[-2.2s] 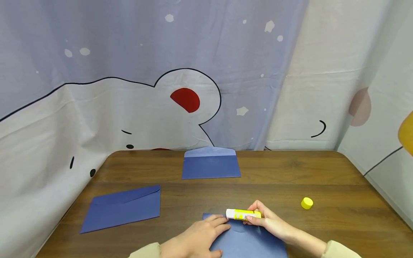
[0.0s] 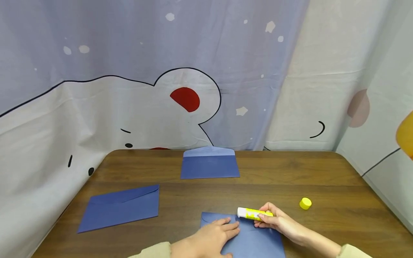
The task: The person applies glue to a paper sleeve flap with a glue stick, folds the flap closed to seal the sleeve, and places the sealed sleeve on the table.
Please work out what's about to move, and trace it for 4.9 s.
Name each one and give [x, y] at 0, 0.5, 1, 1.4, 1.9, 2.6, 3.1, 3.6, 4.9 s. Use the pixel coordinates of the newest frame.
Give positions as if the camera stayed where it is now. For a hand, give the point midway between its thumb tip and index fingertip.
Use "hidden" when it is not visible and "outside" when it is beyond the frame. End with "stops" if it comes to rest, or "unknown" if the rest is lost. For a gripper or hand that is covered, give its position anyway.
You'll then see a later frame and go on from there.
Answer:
yellow glue stick: [255, 214] [255, 215] [255, 216] [255, 217] [255, 217] [254, 216] [255, 216] [257, 215] [269, 198]
blue paper envelope: [243, 238] [244, 239] [243, 237] [243, 239] [243, 238] [242, 238] [242, 237] [242, 236] [220, 224]
left hand: [236, 239] [223, 235] [207, 230] [207, 232] [218, 233] [244, 240] [247, 245] [210, 223] [193, 206]
right hand: [256, 212] [256, 213] [257, 214] [257, 215] [257, 215] [256, 213] [258, 214] [259, 214] [273, 199]

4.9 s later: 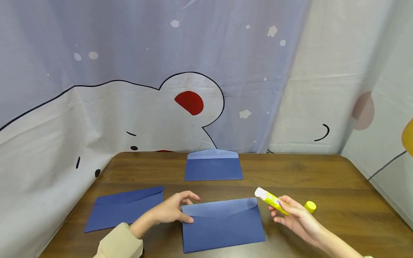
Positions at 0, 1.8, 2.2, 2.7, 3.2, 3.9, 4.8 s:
yellow glue stick: [272, 201] [280, 215] [279, 213] [282, 213] [282, 212] [282, 210] [284, 206]
blue paper envelope: [223, 224] [128, 207] [133, 203] stops
blue paper envelope: [214, 168] [214, 168] [214, 168] [214, 168] [214, 168] [214, 168] [235, 216]
left hand: [197, 208] [110, 188] [153, 164] [184, 154] [189, 159] [191, 161] [206, 194]
right hand: [277, 202] [284, 215] [284, 213] [286, 211] [286, 211] [287, 210] [288, 206]

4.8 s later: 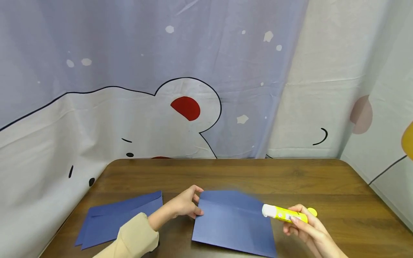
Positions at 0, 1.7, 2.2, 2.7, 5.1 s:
yellow glue stick: [285, 214] [260, 247] [259, 249] [243, 242] [240, 242]
blue paper envelope: [234, 225] hidden outside stops
right hand: [289, 214] [262, 248] [258, 250] [238, 242] [239, 241]

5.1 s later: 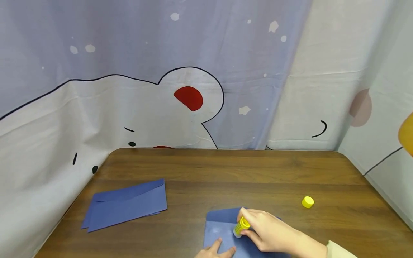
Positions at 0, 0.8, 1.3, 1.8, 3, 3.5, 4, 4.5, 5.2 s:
yellow glue stick: [241, 227] [213, 221] [243, 226] [280, 228] [223, 224] [210, 225] [253, 227] [286, 231] [262, 229]
right hand: [240, 226] [213, 221] [240, 225] [275, 230] [221, 223] [210, 224] [248, 226] [280, 232] [257, 228]

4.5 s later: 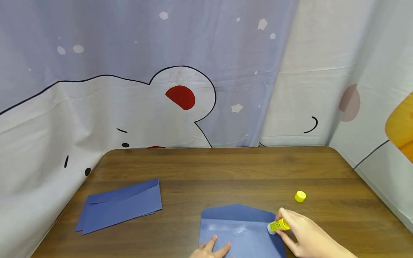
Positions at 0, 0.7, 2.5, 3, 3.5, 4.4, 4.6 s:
yellow glue stick: [279, 226] [255, 224] [273, 227] [267, 225] [282, 229] [280, 229] [286, 227]
right hand: [273, 227] [250, 223] [267, 229] [264, 226] [277, 229] [275, 229] [281, 226]

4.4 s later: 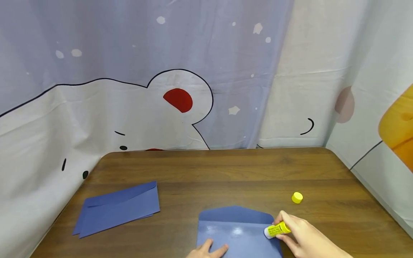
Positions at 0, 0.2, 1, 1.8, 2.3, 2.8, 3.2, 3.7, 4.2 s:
yellow glue stick: [277, 229] [283, 228] [253, 231] [256, 222] [264, 209] [264, 199] [260, 190] [255, 194] [245, 208]
right hand: [272, 230] [278, 227] [250, 232] [253, 222] [262, 208] [262, 197] [260, 189] [257, 193] [248, 205]

